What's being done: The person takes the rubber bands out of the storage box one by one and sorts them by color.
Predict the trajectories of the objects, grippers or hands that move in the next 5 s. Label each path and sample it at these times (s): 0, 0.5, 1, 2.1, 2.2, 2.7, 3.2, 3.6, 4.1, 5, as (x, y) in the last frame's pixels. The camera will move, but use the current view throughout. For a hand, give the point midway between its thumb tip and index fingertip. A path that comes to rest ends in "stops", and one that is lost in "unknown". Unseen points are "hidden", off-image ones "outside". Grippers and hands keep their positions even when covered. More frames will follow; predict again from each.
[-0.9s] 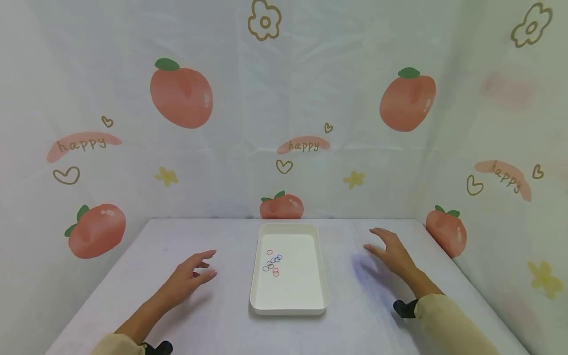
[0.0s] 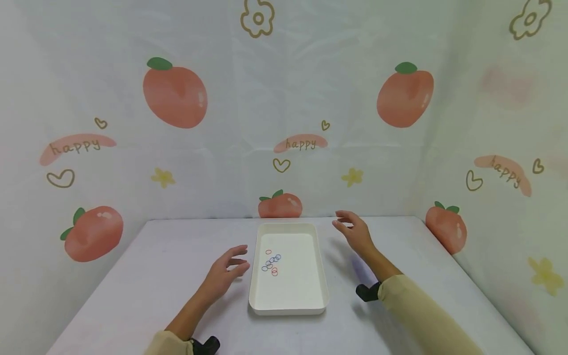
left hand: (245, 256) (247, 255) (250, 257) (252, 265) stops
right hand: (333, 219) (315, 211) (296, 214) (274, 245) (275, 248) (273, 256) (273, 259) (273, 258) (273, 257) (276, 253)

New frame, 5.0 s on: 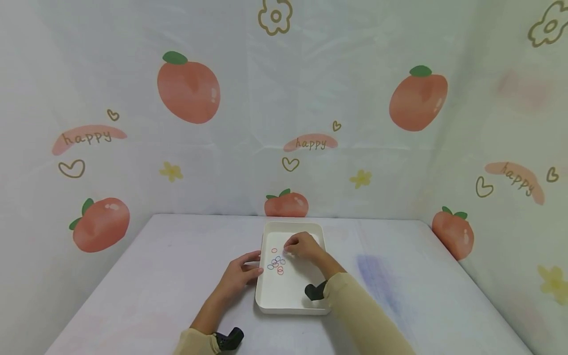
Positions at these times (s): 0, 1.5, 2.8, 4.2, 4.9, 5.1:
blue rubber band: (286, 250) (331, 243) stops
right hand: (283, 251) (330, 242) (334, 245) (314, 227) (292, 238) (287, 243)

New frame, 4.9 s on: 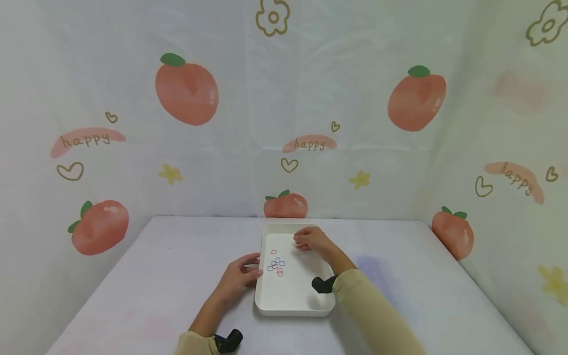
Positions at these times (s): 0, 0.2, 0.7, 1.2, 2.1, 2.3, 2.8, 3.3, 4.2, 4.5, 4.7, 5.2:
blue rubber band: (278, 260) (278, 260) (278, 260) (278, 260) (278, 258) (280, 257) (288, 244) (308, 241) (335, 244) stops
right hand: (292, 239) (287, 244) (276, 255) (273, 260) (275, 259) (277, 256) (284, 245) (305, 242) (334, 247) (338, 247) stops

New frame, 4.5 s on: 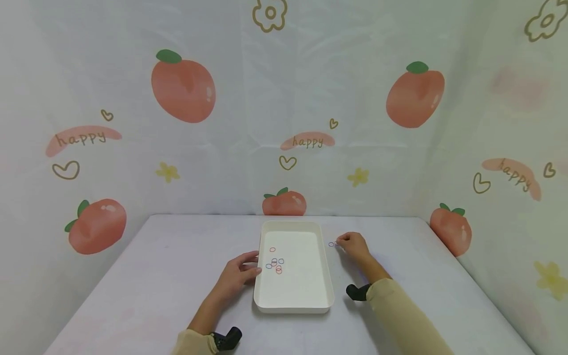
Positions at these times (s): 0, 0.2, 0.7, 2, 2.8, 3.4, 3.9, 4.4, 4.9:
right hand: (337, 244) (337, 243) (337, 245) (330, 237) (296, 239) (282, 247) (279, 257) (278, 263) (279, 265)

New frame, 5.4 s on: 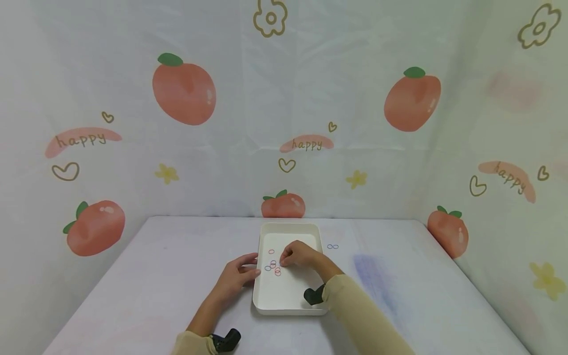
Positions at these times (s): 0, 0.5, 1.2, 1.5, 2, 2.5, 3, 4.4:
blue rubber band: (281, 264) (284, 260) (305, 248) (317, 246) (336, 245) (341, 246) stops
right hand: (278, 266) (282, 262) (302, 248) (316, 246) (335, 245) (341, 246) (341, 248) (329, 230)

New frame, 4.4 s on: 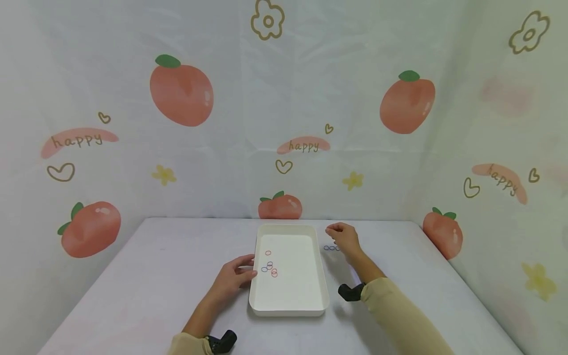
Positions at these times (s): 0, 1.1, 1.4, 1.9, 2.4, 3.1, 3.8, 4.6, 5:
red rubber band: (268, 252) (268, 252) (268, 252) (268, 252) (268, 252) (270, 256) (271, 257) (276, 247) (284, 239)
right hand: (325, 231) (298, 234) (288, 237) (276, 245) (268, 253) (268, 260) (269, 258) (272, 249) (279, 239)

